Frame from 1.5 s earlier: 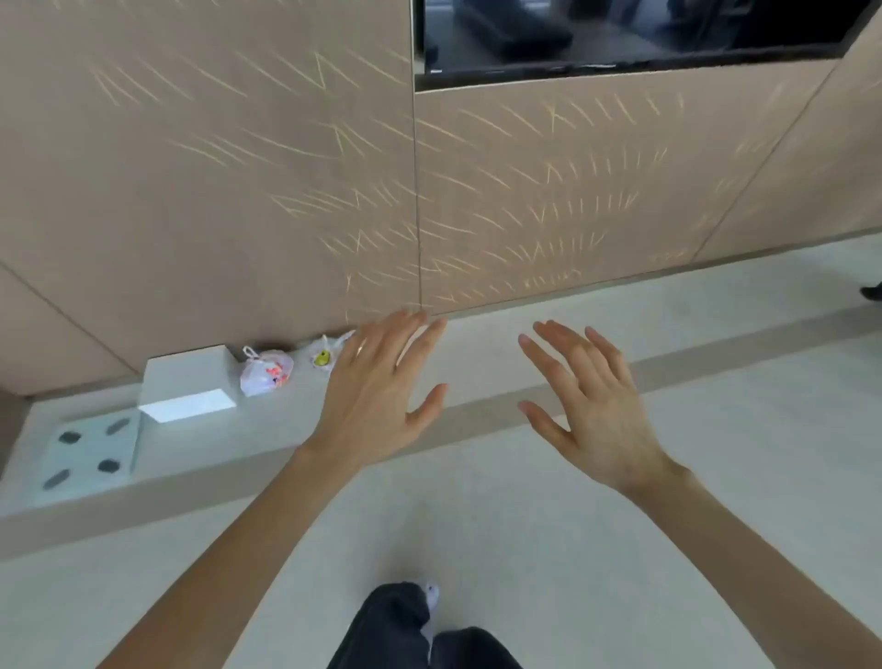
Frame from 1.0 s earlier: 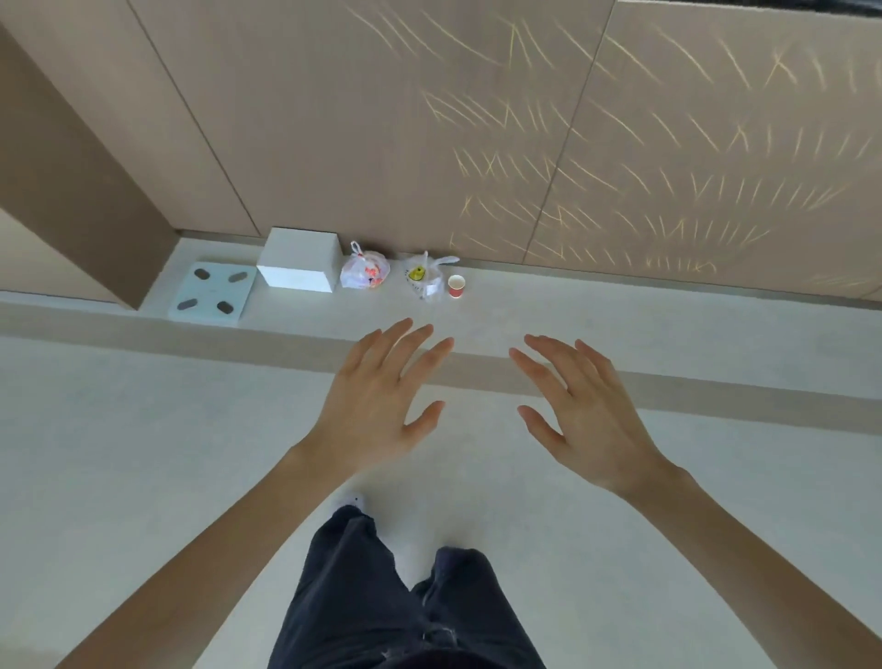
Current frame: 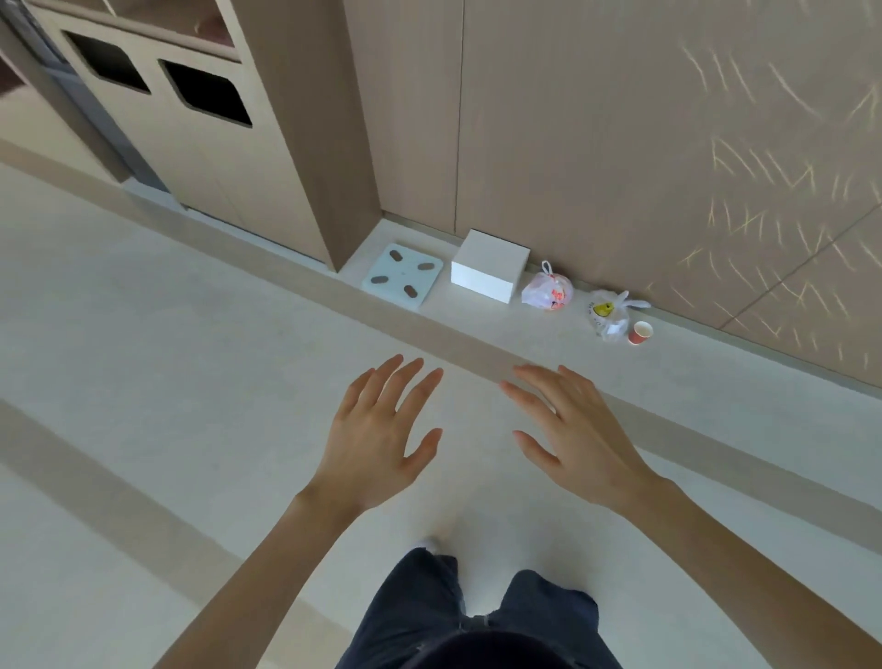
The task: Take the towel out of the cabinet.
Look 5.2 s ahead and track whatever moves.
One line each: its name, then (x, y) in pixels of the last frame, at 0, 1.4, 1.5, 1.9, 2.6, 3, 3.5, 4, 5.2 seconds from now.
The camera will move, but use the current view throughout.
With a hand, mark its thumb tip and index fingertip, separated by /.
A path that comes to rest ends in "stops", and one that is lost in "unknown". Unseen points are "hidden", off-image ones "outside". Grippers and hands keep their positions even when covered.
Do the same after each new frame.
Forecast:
brown folded towel: (212, 29) (212, 29) (212, 29) (212, 29) (212, 29) (212, 29) (212, 29) (235, 31) (201, 24)
left hand: (438, 428)/(432, 378) (148, 219)/(142, 199) (139, 208)/(138, 193) (87, 161)/(89, 140) (91, 89)/(94, 68) (127, 50)/(130, 31) (151, 28)/(160, 13) (177, 27)/(192, 10) (178, 37)/(188, 22)
right hand: (516, 427)/(510, 385) (197, 204)/(189, 182) (193, 199)/(186, 177) (152, 153)/(144, 131) (141, 87)/(139, 70) (168, 46)/(166, 29) (182, 26)/(187, 11) (216, 29)/(239, 16) (174, 6)/(209, 9)

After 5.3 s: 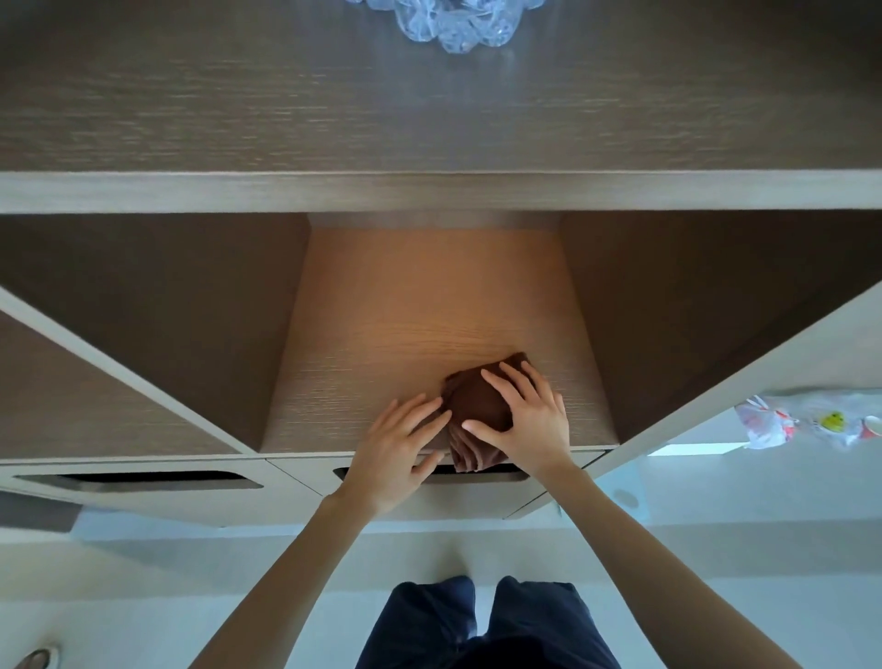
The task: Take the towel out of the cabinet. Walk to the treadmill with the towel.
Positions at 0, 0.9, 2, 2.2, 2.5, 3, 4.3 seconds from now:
brown folded towel: (487, 408) (475, 418) outside outside outside hidden hidden
left hand: (439, 451)/(446, 411) (421, 451)/(435, 418) outside outside outside outside unknown
right hand: (465, 419)/(484, 374) (461, 421)/(468, 392) outside outside outside unknown

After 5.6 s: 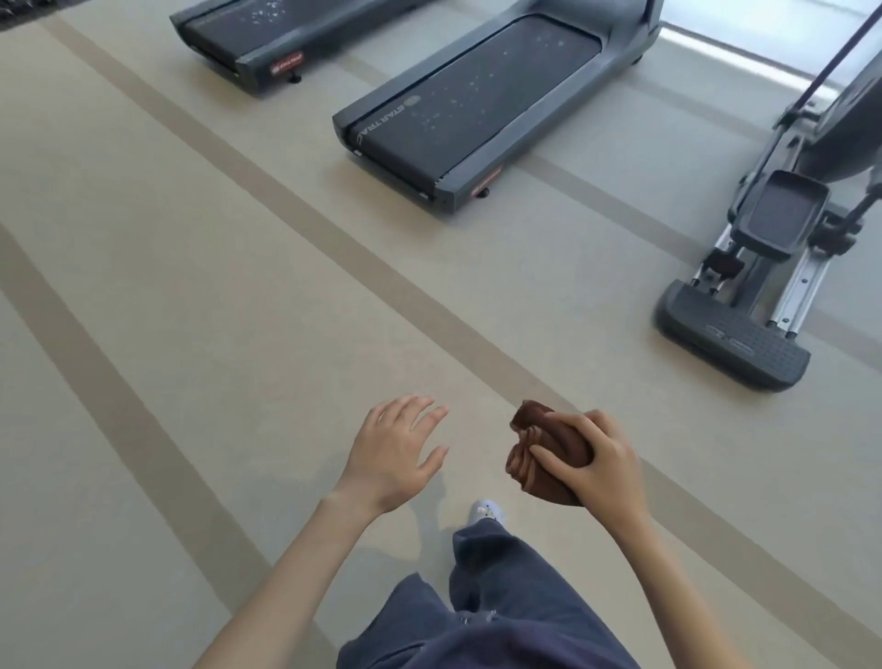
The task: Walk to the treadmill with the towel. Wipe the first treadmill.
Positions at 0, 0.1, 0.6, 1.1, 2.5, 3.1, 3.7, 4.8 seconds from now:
brown folded towel: (550, 452) (566, 400) (552, 256) (529, 143) outside outside outside (457, 137)
left hand: (442, 443)/(441, 409) (470, 397)/(467, 364) (475, 258)/(472, 238) (475, 140)/(473, 125) outside outside (471, 6)/(458, 7) (434, 160)/(422, 160)
right hand: (535, 451)/(544, 424) (551, 399)/(559, 371) (540, 258)/(546, 239) (519, 141)/(525, 132) outside outside outside (449, 140)/(446, 135)

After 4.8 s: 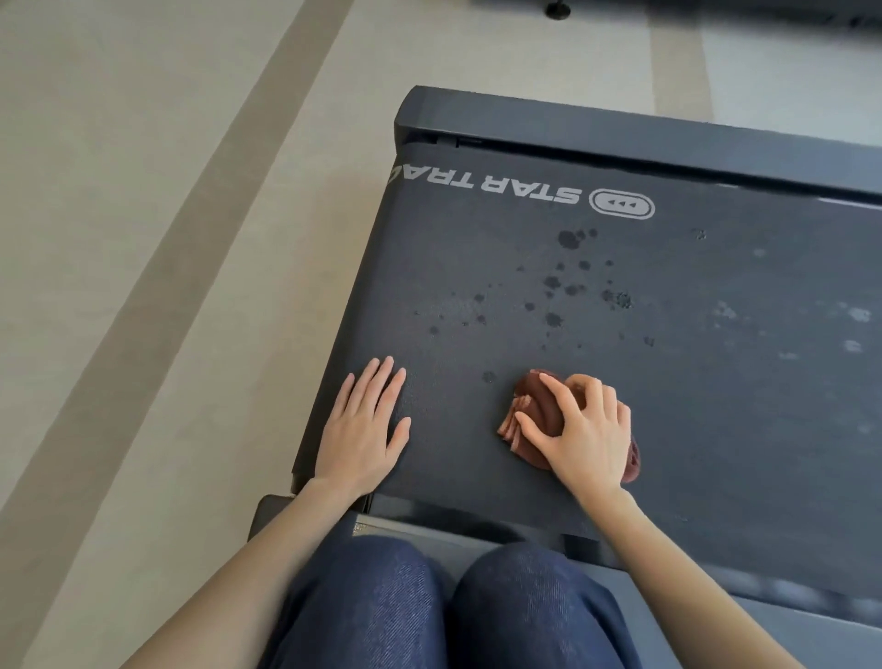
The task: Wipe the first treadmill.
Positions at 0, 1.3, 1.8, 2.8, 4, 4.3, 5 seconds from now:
brown folded towel: (562, 428) (477, 316) (463, 402) (409, 431) (565, 507) (618, 508) (633, 402)
left hand: (405, 414)/(398, 373) (405, 415)/(398, 371) (364, 421)/(348, 376) (327, 458)/(303, 411) (373, 444)/(366, 401) (466, 432)/(474, 385) (521, 419)/(528, 374)
right hand: (526, 410)/(549, 381) (440, 300)/(462, 291) (419, 396)/(436, 370) (363, 430)/(381, 403) (519, 504)/(534, 464) (572, 483)/(589, 457) (598, 378)/(620, 364)

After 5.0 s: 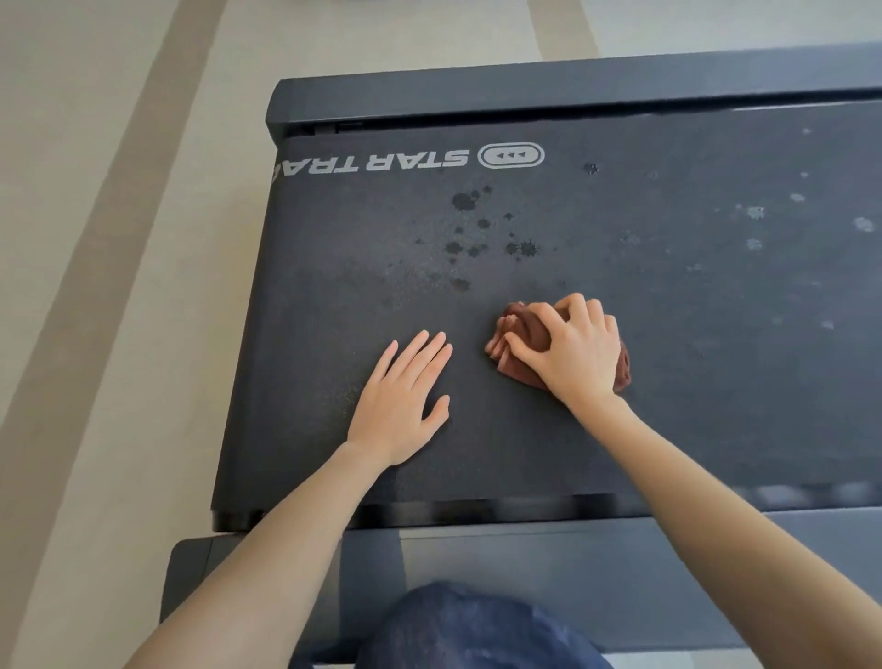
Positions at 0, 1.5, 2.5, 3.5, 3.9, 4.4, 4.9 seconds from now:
brown folded towel: (554, 348) (636, 451) (773, 435) (719, 330) (781, 396) (777, 321) (870, 466)
left hand: (445, 393)/(445, 345) (524, 393)/(536, 348) (525, 391)/(531, 353) (642, 384)/(620, 341) (644, 383)/(620, 342) (640, 385)/(619, 343) (634, 388)/(617, 345)
right hand: (513, 332)/(535, 313) (598, 417)/(623, 410) (733, 407)/(764, 395) (682, 316)/(690, 295) (737, 390)/(740, 365) (737, 307)/(749, 290) (817, 461)/(818, 426)

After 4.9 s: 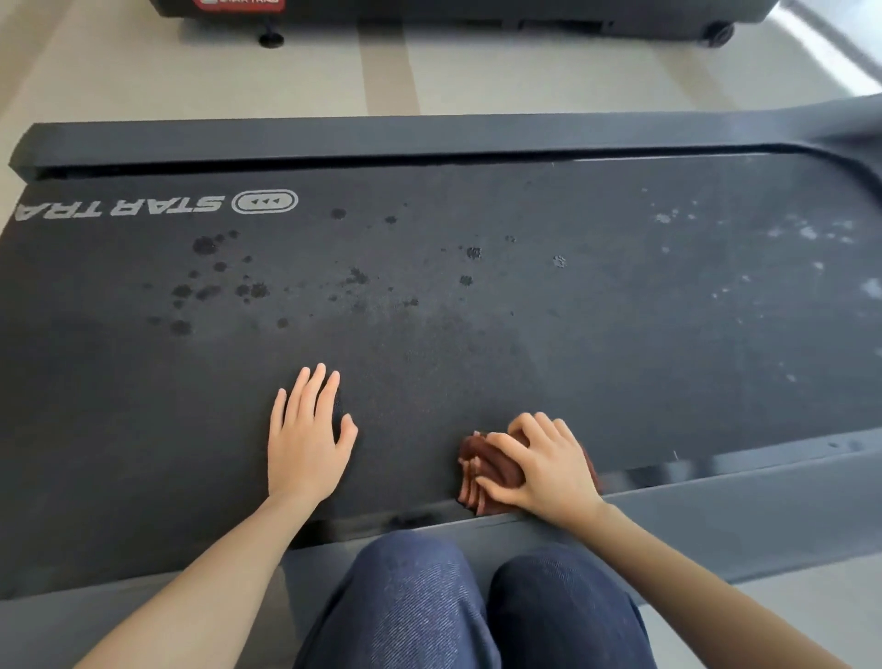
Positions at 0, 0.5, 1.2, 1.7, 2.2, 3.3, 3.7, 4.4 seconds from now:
brown folded towel: (521, 473) (618, 406) (657, 398) (576, 373) (587, 402) (817, 381) (777, 409) (861, 487)
left hand: (343, 418)/(329, 378) (343, 420)/(331, 379) (458, 420)/(424, 384) (485, 421)/(444, 396) (496, 415)/(454, 387) (598, 397)/(577, 359) (672, 396)/(656, 360) (747, 408)/(738, 376)
right hand: (480, 473)/(491, 440) (585, 383)/(609, 372) (621, 394)/(629, 368) (538, 373)/(543, 353) (547, 400)/(549, 374) (798, 351)/(833, 357) (749, 391)/(757, 371) (832, 461)/(841, 450)

